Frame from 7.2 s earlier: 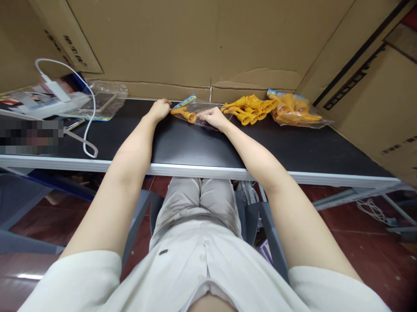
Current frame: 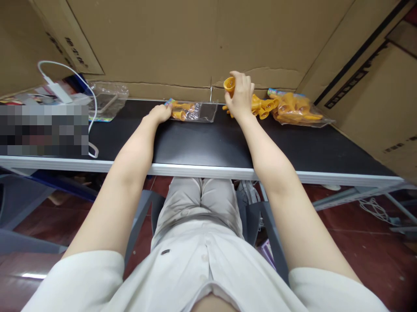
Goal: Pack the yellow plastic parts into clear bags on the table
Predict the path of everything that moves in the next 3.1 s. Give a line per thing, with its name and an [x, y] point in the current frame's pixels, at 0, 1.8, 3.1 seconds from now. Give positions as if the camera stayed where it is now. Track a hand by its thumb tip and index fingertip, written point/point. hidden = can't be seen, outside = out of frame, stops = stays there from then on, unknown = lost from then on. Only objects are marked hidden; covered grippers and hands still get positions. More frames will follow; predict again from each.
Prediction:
yellow plastic horn-shaped part: [230, 88] [210, 114] [200, 112]
right hand: [221, 87]/[224, 74] [212, 118]/[215, 116] [211, 117]/[210, 116]

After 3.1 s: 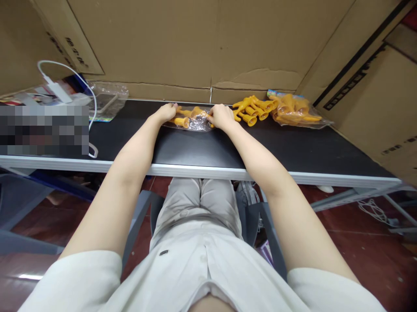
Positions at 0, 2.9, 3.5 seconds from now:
clear plastic bag with colorful header: [192, 119] [184, 111] [182, 110]
right hand: [211, 118]/[209, 117] [232, 112]/[231, 109] [226, 114]/[227, 113]

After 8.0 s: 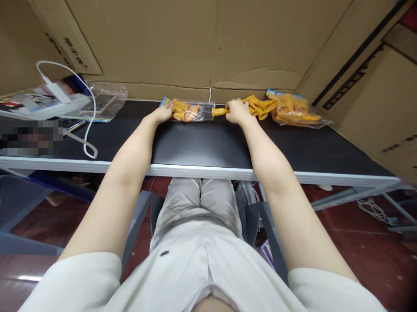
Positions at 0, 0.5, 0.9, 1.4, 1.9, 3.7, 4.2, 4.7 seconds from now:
yellow plastic horn-shaped part: [220, 112] [207, 112] [201, 114] hidden hidden hidden hidden hidden
right hand: [228, 116]/[223, 114] [215, 117]/[212, 115] [204, 119]/[204, 115] [214, 117]/[212, 114] [209, 120]/[211, 111] [209, 116]/[208, 115] [215, 99]/[217, 102] [224, 106]/[222, 108]

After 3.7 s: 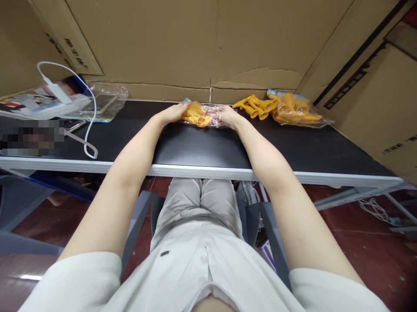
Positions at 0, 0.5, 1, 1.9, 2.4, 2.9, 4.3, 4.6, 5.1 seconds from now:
clear plastic bag with colorful header: [200, 114] [201, 113] [200, 117] [203, 124] [201, 128] stops
right hand: [210, 116]/[209, 115] [216, 99]/[217, 102] [225, 106]/[222, 107] [224, 108]/[223, 106] [222, 113]/[220, 110] [222, 111]/[221, 109] [221, 114]/[220, 110] [222, 117]/[220, 112] [221, 114]/[219, 115]

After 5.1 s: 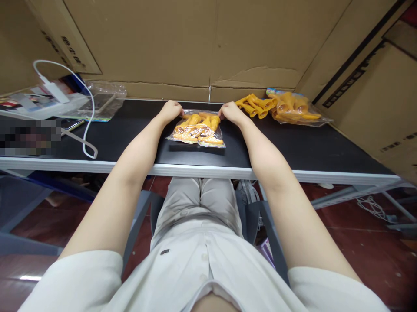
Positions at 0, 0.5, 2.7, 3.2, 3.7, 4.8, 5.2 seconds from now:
clear plastic bag with colorful header: [198, 128] [194, 129] hidden [300, 97] [302, 94] [297, 94] [297, 94]
left hand: [180, 114]/[184, 113] [185, 118]/[186, 111] [177, 105]/[180, 94] [179, 108]/[181, 96] [177, 109]/[181, 98] [177, 113]/[174, 108] [143, 111]/[120, 103]
right hand: [221, 113]/[218, 115] [211, 118]/[216, 113] unknown

